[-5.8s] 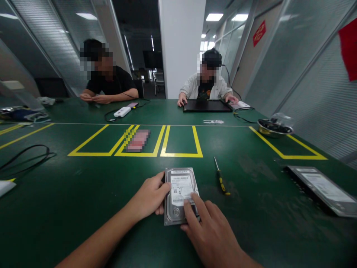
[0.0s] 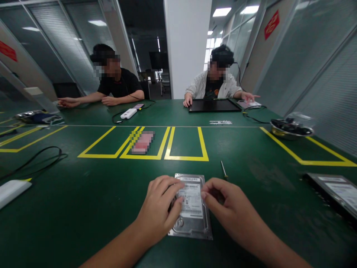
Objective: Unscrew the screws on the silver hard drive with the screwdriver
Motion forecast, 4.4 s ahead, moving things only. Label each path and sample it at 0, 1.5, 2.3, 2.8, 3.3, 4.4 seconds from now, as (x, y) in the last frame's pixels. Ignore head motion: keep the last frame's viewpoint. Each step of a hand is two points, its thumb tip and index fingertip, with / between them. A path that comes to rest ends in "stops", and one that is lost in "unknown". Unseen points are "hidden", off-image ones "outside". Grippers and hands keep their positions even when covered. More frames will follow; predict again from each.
silver hard drive: (190, 205) (190, 205) (190, 205) (188, 202) (195, 214) (196, 214)
black and yellow screwdriver: (225, 176) (226, 175) (215, 192) (195, 202) (205, 204) (215, 183)
left hand: (180, 198)/(185, 186) (176, 180)/(176, 183) (177, 179)/(177, 177) (175, 178)/(175, 181) (179, 181)/(179, 185) (178, 180)/(179, 181)
right hand: (203, 194)/(203, 202) (227, 187)/(223, 181) (214, 203)/(204, 198) (191, 229)/(184, 208) (206, 222)/(189, 202) (217, 188)/(210, 175)

